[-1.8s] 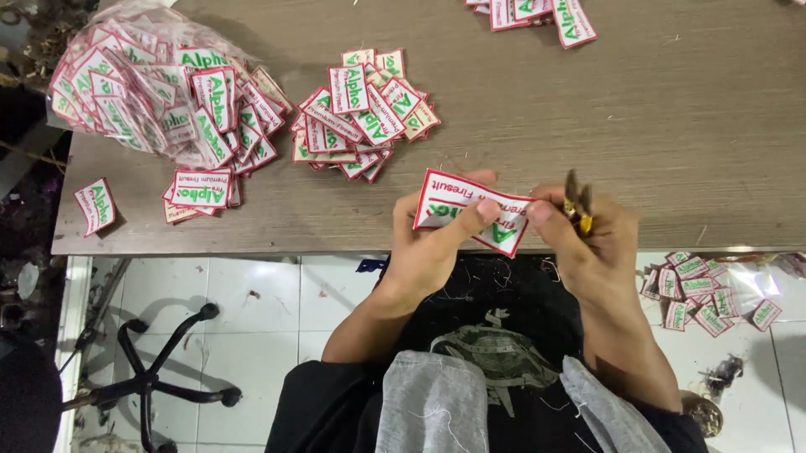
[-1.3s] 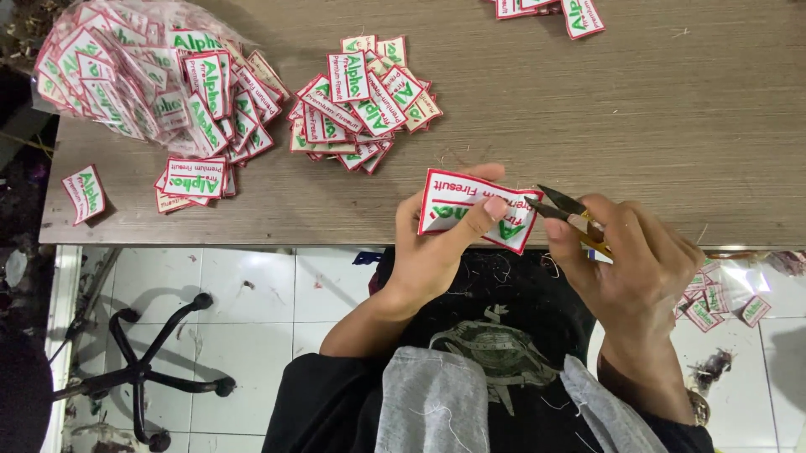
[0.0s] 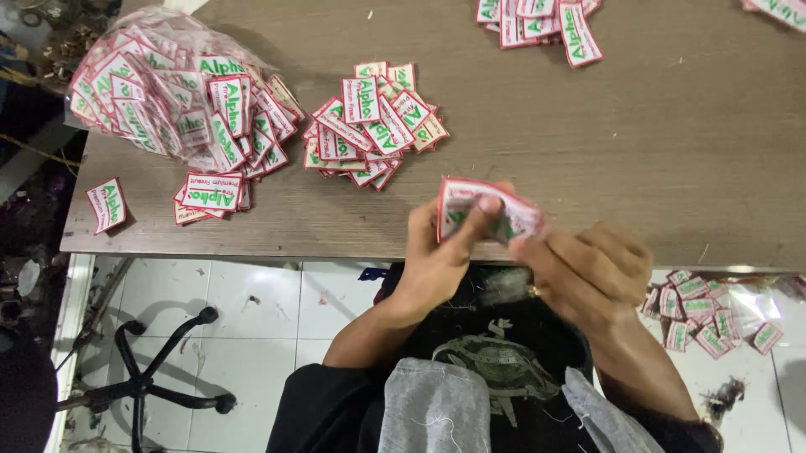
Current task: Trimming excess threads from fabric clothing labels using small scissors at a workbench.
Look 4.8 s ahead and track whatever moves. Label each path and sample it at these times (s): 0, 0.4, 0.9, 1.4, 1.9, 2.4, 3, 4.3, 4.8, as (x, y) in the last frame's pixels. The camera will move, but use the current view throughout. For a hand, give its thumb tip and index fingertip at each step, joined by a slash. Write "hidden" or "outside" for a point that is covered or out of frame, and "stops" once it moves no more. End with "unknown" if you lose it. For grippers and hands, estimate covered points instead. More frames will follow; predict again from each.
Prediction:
red-bordered white Alpha fabric label: (489, 211) (477, 198) (488, 211) (481, 219) (471, 225) (475, 228) (474, 217) (496, 220) (496, 221)
yellow-handled thread snips: (519, 287) (571, 235) (569, 219) (560, 225) (548, 233) (547, 236) (620, 238) (588, 251) (579, 245)
left hand: (506, 201)/(511, 191) (483, 184)/(492, 169) (473, 197)/(499, 167) (496, 221)/(501, 211) (496, 227)/(495, 216) (499, 231)/(498, 221) (484, 211)/(484, 217) (517, 233)/(497, 167) (519, 234)/(503, 169)
right hand: (537, 260)/(523, 244) (534, 244)/(574, 205) (556, 234)/(572, 204) (542, 230)/(566, 213) (524, 237)/(554, 224) (528, 248)/(561, 232) (611, 256)/(611, 207) (558, 254)/(597, 242) (552, 252)/(590, 238)

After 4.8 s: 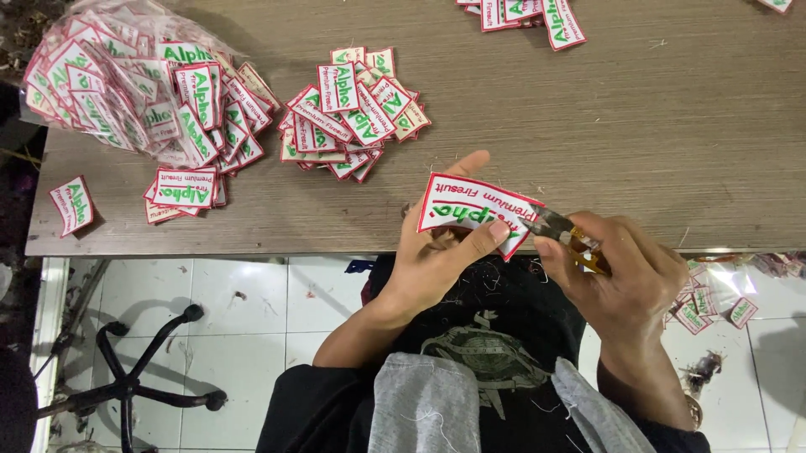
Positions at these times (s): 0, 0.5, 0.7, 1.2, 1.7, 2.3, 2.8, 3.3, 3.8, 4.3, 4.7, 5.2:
red-bordered white Alpha fabric label: (480, 214) (480, 212) (481, 210) (478, 216) (486, 218) (486, 179) (487, 186) (529, 165) (491, 188) (480, 176) (482, 178) (474, 175)
yellow-handled thread snips: (564, 235) (559, 247) (559, 249) (563, 236) (585, 242) (568, 221) (560, 234) (615, 199) (550, 243) (564, 232) (556, 229) (550, 222)
left hand: (503, 227)/(485, 159) (507, 229)/(492, 170) (503, 228)/(490, 172) (506, 235)/(489, 166) (534, 253)/(520, 203) (511, 222)/(512, 219) (501, 229)/(504, 232) (513, 262)/(529, 226) (510, 220)/(521, 224) (488, 205)/(485, 222) (492, 209)/(448, 246) (485, 206)/(448, 246)
right hand: (537, 243)/(575, 228) (533, 254)/(566, 241) (538, 249)/(565, 246) (537, 247)/(572, 228) (543, 234)/(544, 250) (572, 231)/(565, 219) (543, 239)/(567, 232) (572, 188)/(576, 228) (529, 209)/(532, 201) (546, 238)/(569, 226) (532, 228)/(564, 222) (524, 222)/(557, 216)

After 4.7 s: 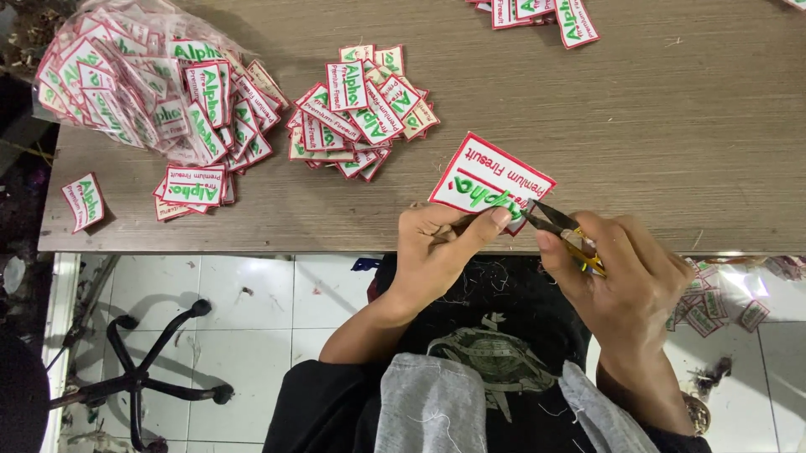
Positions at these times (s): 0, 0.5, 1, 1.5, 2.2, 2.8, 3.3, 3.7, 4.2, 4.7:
yellow-handled thread snips: (567, 234) (561, 227) (559, 228) (554, 225) (549, 221) (556, 236) (596, 227) (521, 253) (564, 244) (554, 240)
left hand: (502, 214)/(456, 251) (495, 211)/(457, 250) (490, 208)/(456, 243) (496, 211)/(485, 236) (498, 208)/(497, 208) (485, 201)/(495, 202) (486, 211)/(494, 219) (512, 211)/(514, 219) (490, 212)/(497, 214) (499, 222)/(505, 222)
right hand: (542, 233)/(575, 227) (534, 227)/(568, 221) (534, 225)/(568, 222) (527, 226)/(561, 225) (528, 229)/(560, 223) (532, 236)/(570, 230) (598, 240)/(585, 228) (523, 227)/(517, 219) (545, 251)/(571, 236) (530, 244)/(556, 233)

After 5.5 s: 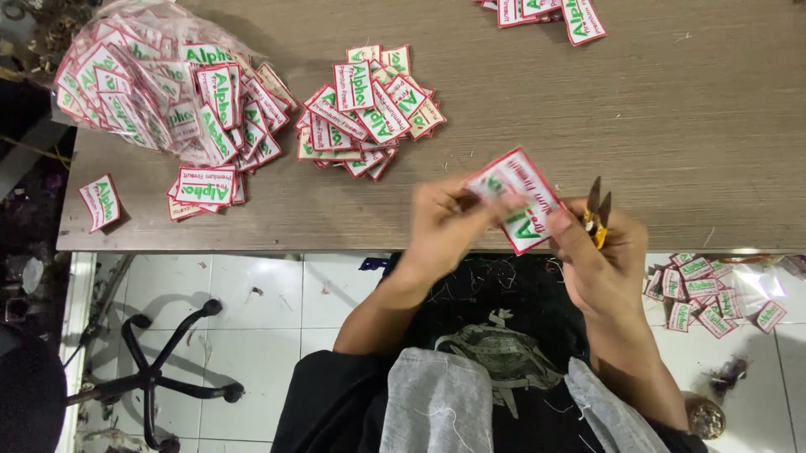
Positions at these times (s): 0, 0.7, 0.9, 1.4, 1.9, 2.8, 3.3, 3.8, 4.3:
red-bordered white Alpha fabric label: (518, 200) (513, 183) (505, 177) (523, 198) (517, 209) (512, 215) (524, 224) (518, 212) (510, 190)
yellow-handled thread snips: (596, 214) (625, 199) (601, 210) (597, 228) (590, 234) (578, 247) (586, 262) (553, 274) (616, 265)
left hand: (524, 205)/(515, 188) (508, 207)/(512, 202) (505, 201)/(511, 195) (514, 225)/(524, 219) (506, 228)/(516, 211) (519, 245)/(517, 227) (528, 242)/(531, 232) (527, 240)/(523, 217) (518, 213)/(521, 200)
right hand: (544, 210)/(549, 216) (592, 192)/(564, 186) (566, 202)/(548, 201) (538, 226)/(554, 219) (568, 235)/(610, 219) (560, 245)/(600, 240) (563, 279)/(587, 245) (549, 234)/(546, 242) (616, 266)/(577, 204)

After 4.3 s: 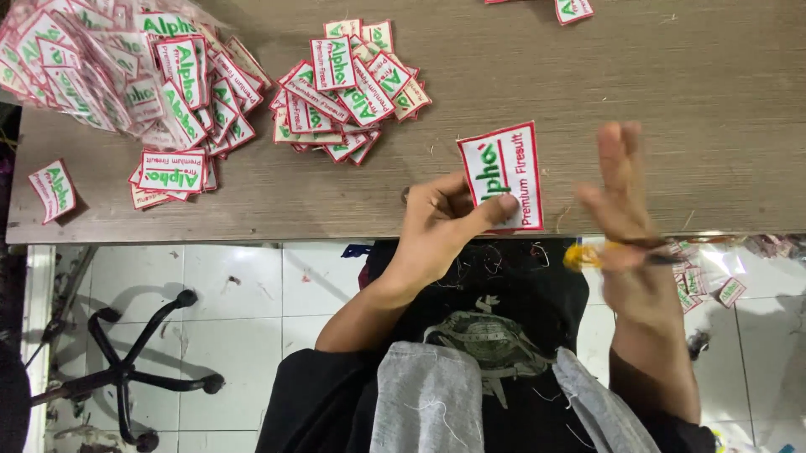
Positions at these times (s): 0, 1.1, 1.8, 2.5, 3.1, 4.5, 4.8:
red-bordered white Alpha fabric label: (504, 177) (546, 207) (521, 179) (533, 218) (542, 208) (560, 199) (541, 172)
yellow-handled thread snips: (617, 255) (553, 274) (600, 229) (589, 223) (581, 212) (651, 201) (574, 217)
left hand: (513, 202)/(515, 188) (549, 226)/(551, 196) (512, 195)/(516, 182) (517, 220)/(520, 233) (521, 211)/(494, 241) (533, 226)/(535, 224) (508, 204)/(522, 198)
right hand: (617, 257)/(577, 193) (575, 221)/(527, 157) (623, 228)/(581, 229) (562, 230)/(607, 201) (562, 207)/(599, 206) (597, 179)/(607, 188) (554, 229)/(579, 211)

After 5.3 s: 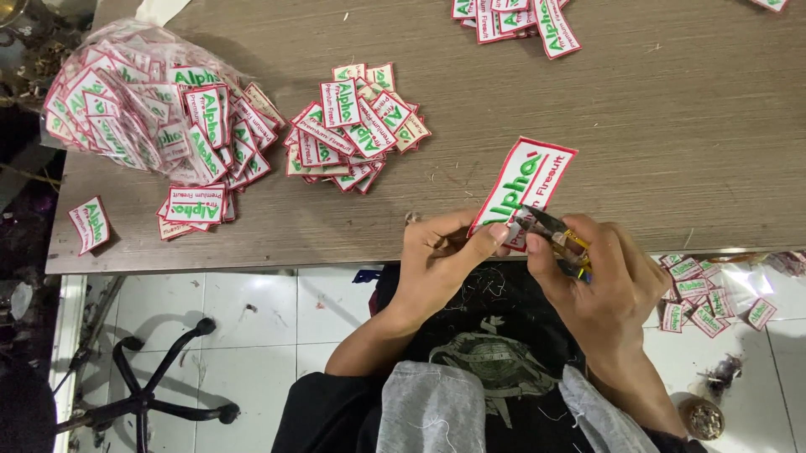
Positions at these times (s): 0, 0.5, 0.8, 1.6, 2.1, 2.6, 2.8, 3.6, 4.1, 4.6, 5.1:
red-bordered white Alpha fabric label: (523, 193) (521, 194) (522, 197) (579, 181) (485, 238) (481, 254) (479, 256) (485, 249) (509, 246) (558, 195) (512, 185)
yellow-handled thread snips: (557, 235) (546, 238) (606, 254) (646, 220) (509, 304) (532, 230) (537, 234) (531, 233) (558, 221) (650, 168) (535, 222)
left hand: (502, 229)/(511, 230) (501, 229)/(511, 220) (498, 226)/(507, 222) (469, 219)/(478, 217) (492, 225)/(486, 242) (489, 239)/(454, 266) (489, 240)/(468, 266) (493, 240)/(484, 260) (515, 259)/(516, 252) (489, 245)/(497, 205) (471, 209)/(483, 219)
right hand: (534, 235)/(568, 228) (528, 243)/(555, 232) (562, 263)/(585, 201) (607, 185)/(615, 233) (500, 241)/(514, 261) (511, 240)/(546, 227) (513, 244)/(546, 226) (527, 249)/(549, 237) (523, 216)/(541, 202) (621, 163)/(613, 176) (520, 226)/(549, 213)

